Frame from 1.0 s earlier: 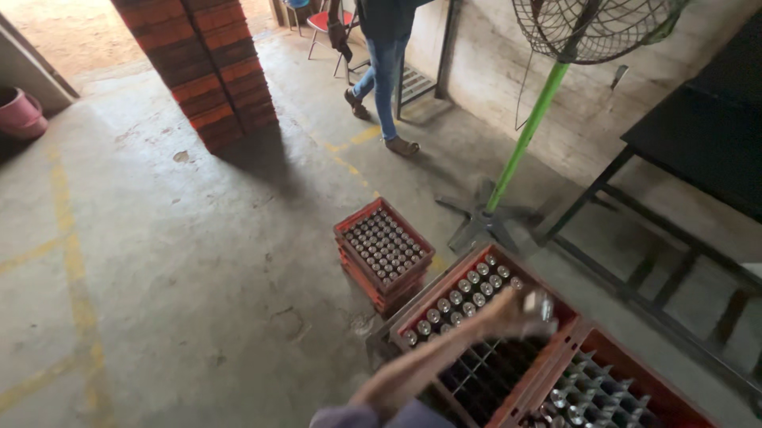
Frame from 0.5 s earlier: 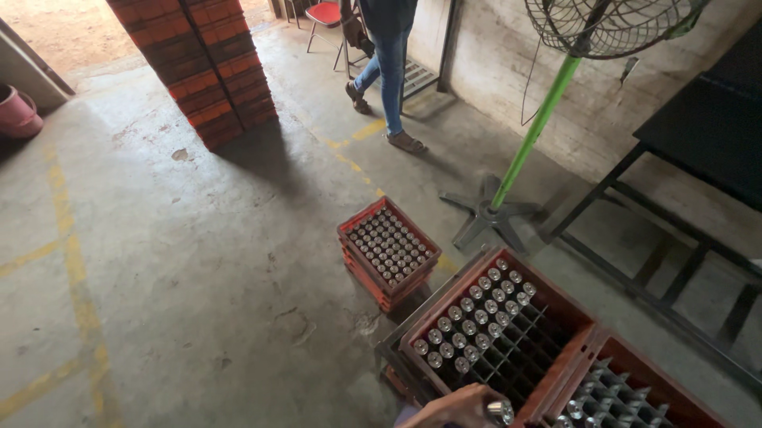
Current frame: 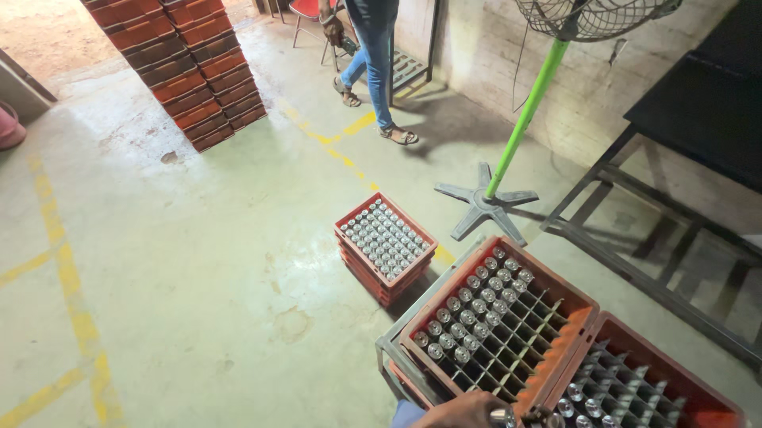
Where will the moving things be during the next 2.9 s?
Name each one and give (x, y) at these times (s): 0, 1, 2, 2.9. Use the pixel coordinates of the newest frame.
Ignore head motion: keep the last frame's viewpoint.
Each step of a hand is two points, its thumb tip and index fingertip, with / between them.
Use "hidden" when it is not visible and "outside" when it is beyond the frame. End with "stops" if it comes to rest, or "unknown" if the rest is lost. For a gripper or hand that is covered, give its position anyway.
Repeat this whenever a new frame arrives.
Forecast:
shiny metal cylinder: (502, 417) outside outside outside
left hand: outside/(512, 422) outside outside (428, 377)/(432, 350)
right hand: (560, 410)/(557, 403) outside outside outside

